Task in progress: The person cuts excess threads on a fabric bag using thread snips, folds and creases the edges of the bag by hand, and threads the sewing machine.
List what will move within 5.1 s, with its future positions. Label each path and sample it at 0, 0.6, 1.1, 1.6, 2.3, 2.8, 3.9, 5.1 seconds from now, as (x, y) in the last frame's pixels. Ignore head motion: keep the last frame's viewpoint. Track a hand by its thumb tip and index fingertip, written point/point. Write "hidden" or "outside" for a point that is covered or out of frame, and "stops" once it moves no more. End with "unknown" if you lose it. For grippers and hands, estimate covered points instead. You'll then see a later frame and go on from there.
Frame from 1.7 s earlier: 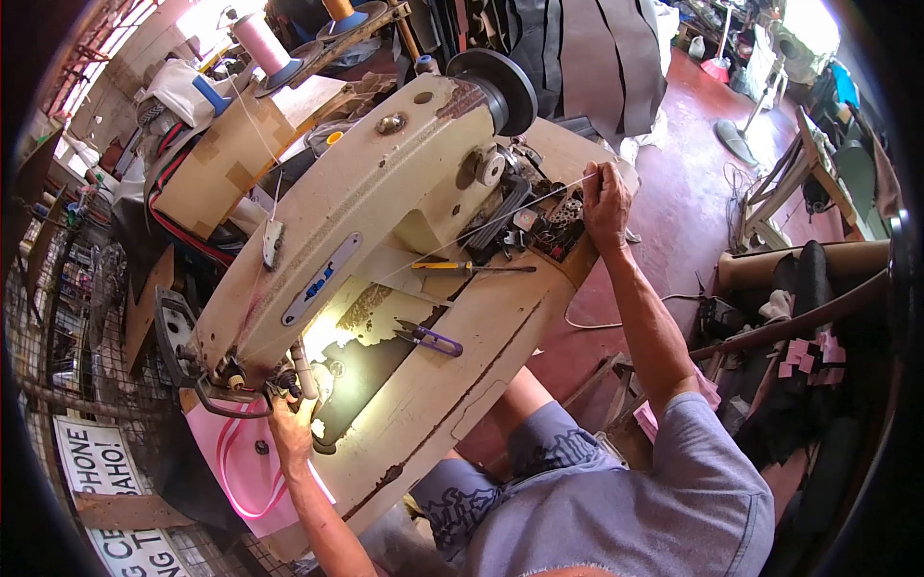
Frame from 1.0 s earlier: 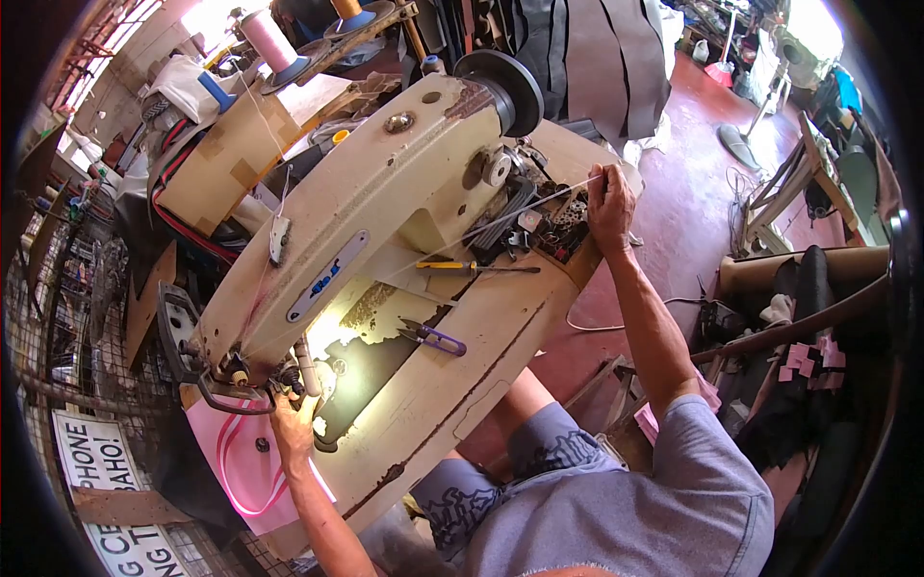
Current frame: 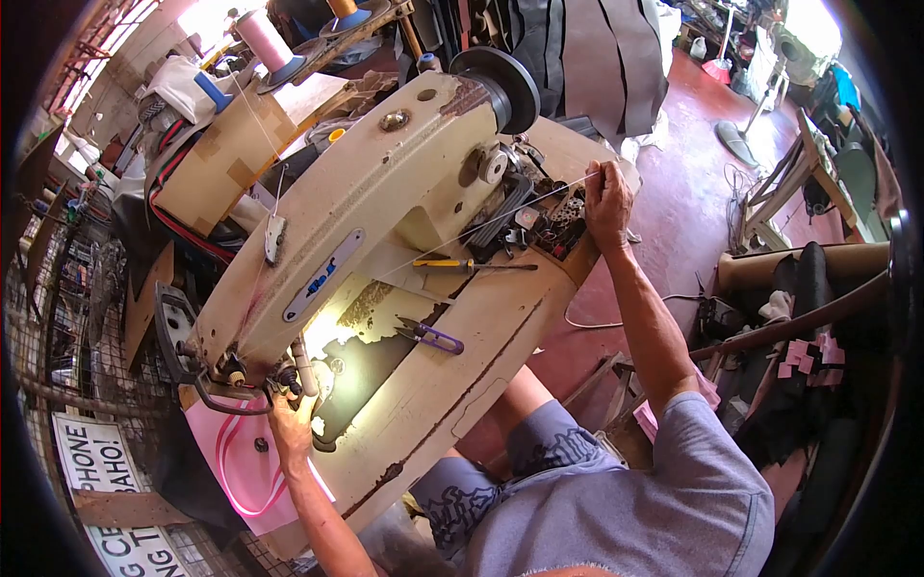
pale pink sewing thread: (525, 205) (516, 210) (481, 213) (476, 210) (502, 212) (519, 206) stops

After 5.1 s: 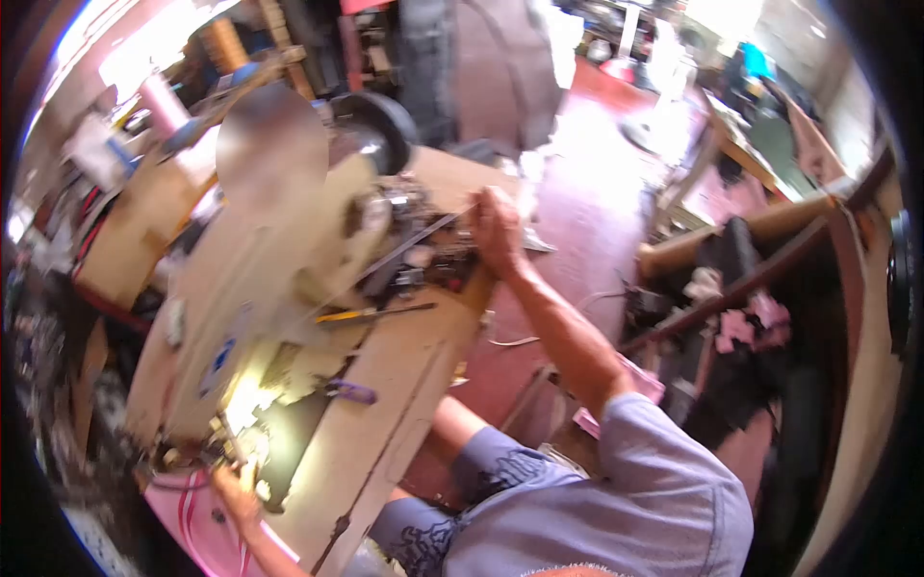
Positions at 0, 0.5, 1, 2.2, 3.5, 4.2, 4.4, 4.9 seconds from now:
pale pink sewing thread: (404, 248) (386, 265) (387, 261) (411, 243) stops
left hand: (250, 460)/(239, 467) (252, 457)/(239, 466) (252, 462)/(242, 463) (250, 461)/(241, 448) stops

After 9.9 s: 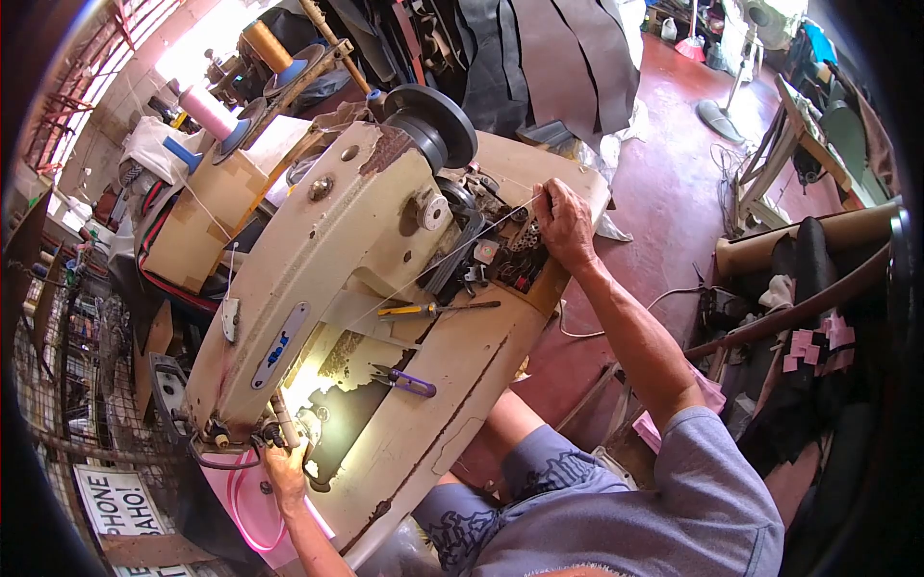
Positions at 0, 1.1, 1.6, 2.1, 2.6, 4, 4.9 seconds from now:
left hand: (300, 439)/(292, 427) (299, 438)/(293, 429) (304, 442)/(291, 427) (301, 439)/(292, 427) (495, 432)/(488, 405) (531, 229)/(502, 196) (533, 231)/(503, 196)

